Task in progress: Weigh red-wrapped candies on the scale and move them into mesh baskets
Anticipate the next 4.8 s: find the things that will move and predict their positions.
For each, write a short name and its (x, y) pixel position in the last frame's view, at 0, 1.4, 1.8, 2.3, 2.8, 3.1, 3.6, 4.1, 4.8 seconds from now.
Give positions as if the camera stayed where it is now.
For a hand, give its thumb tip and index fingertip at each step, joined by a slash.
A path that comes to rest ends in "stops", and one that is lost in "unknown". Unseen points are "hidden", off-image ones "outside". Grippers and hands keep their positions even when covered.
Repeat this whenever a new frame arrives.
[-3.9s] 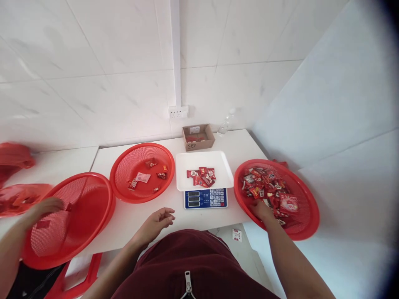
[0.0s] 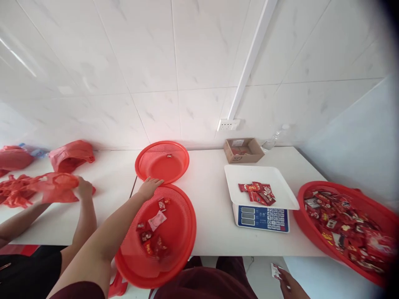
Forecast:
red mesh basket: (156, 237) (139, 216) stops
red mesh basket: (162, 162) (203, 193) (204, 197) (204, 197) (204, 197) (204, 197) (204, 197) (191, 169) (190, 167)
handful of red-wrapped candies: (262, 194) (252, 187) (249, 178) (190, 175) stops
small bunch of red-wrapped candies: (248, 189) (248, 189) (248, 189) (246, 185) (248, 186) (243, 181) (194, 179) stops
left hand: (152, 189)/(164, 182) (203, 232)/(215, 226) (204, 239)/(216, 232) (206, 237)/(217, 233) (209, 239)/(215, 231) (208, 240)/(211, 229) (210, 230)/(210, 224) (200, 192)/(196, 188) (212, 203)/(207, 196)

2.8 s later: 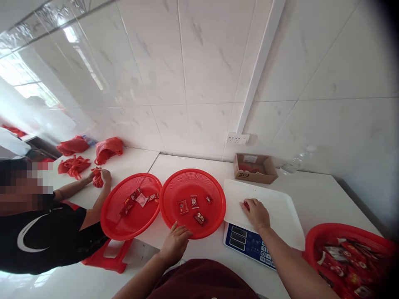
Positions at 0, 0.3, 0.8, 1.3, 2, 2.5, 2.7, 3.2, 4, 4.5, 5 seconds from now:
red mesh basket: (193, 203) (193, 203) (193, 203) (188, 174) stops
small bunch of red-wrapped candies: (248, 205) (242, 198) (193, 185) stops
red and white candy packet: hidden hidden hidden hidden hidden hidden hidden hidden (275, 221) (271, 211) (275, 205)
left hand: (185, 240)/(194, 235) (185, 241)/(191, 233) (191, 233)/(193, 229) (192, 197)/(191, 192) (200, 210)/(199, 202) (203, 212)/(202, 206) (204, 213)/(204, 206) (203, 216)/(204, 211) (194, 221)/(197, 216) (187, 225)/(191, 220) (191, 230)/(195, 225)
right hand: (243, 202)/(244, 205) (238, 190)/(239, 197) (231, 203)/(230, 199) (333, 284)/(330, 275) (334, 276)/(331, 263) (336, 281)/(336, 275) (352, 273)/(350, 268) (325, 269)/(324, 261) (261, 213)/(263, 211) (280, 217)/(282, 213) (325, 284)/(319, 274)

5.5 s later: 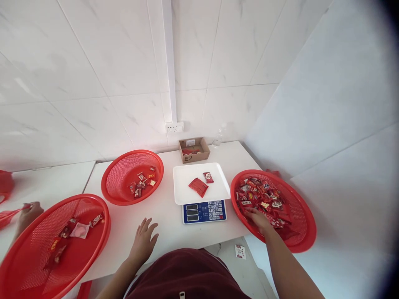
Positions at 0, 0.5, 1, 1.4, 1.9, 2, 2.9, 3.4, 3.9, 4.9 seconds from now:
few small red candies: hidden hidden (246, 190) (209, 190) (209, 189) (209, 188) (205, 194) stops
left hand: (154, 234)/(157, 226) (154, 234)/(157, 226) (155, 234)/(158, 226) (151, 237)/(156, 228) (148, 241)/(152, 231) (148, 243)/(152, 233) (147, 247)/(152, 235) (152, 240)/(156, 231) (154, 240)/(159, 230) (156, 239)/(160, 229)
right hand: (244, 212)/(243, 209) (235, 192)/(232, 193) (242, 188)/(244, 185) (212, 184)/(213, 183) (207, 178)/(207, 177) (208, 175)/(208, 173) (212, 184)/(212, 178) (243, 215)/(240, 212) unknown

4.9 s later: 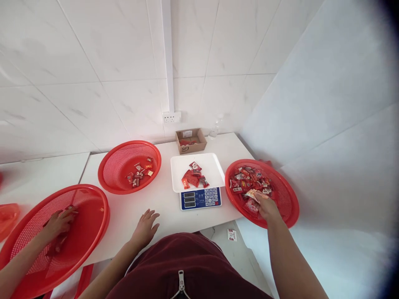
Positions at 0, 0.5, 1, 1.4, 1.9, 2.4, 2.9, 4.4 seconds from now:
white and orange candy packet: (255, 195) (245, 184) (216, 178) (205, 178) stops
right hand: (253, 192)/(254, 191) (245, 182)/(245, 182) (216, 175)/(218, 172) (213, 174)/(215, 168) (224, 186)/(225, 178) (225, 188)/(228, 180) (204, 185)/(208, 184) (237, 183)/(247, 178)

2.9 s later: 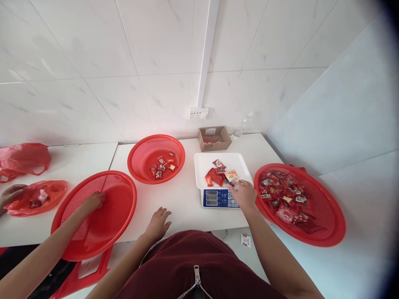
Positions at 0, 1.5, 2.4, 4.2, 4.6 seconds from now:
red mesh basket: (94, 215) (94, 215) (98, 214) (156, 164) (159, 170)
right hand: (230, 185)/(233, 184) (268, 187)/(279, 183) unknown

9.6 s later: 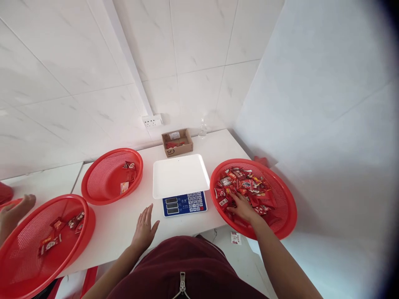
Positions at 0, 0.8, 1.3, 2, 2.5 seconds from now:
red candy with white lettering: hidden (219, 182) (174, 172) stops
left hand: (156, 220)/(151, 205) (158, 215)/(156, 201) (151, 212)/(147, 199) (157, 216)/(153, 203) (157, 219)/(155, 207)
right hand: (228, 208)/(227, 193) (220, 178)/(218, 176) unknown

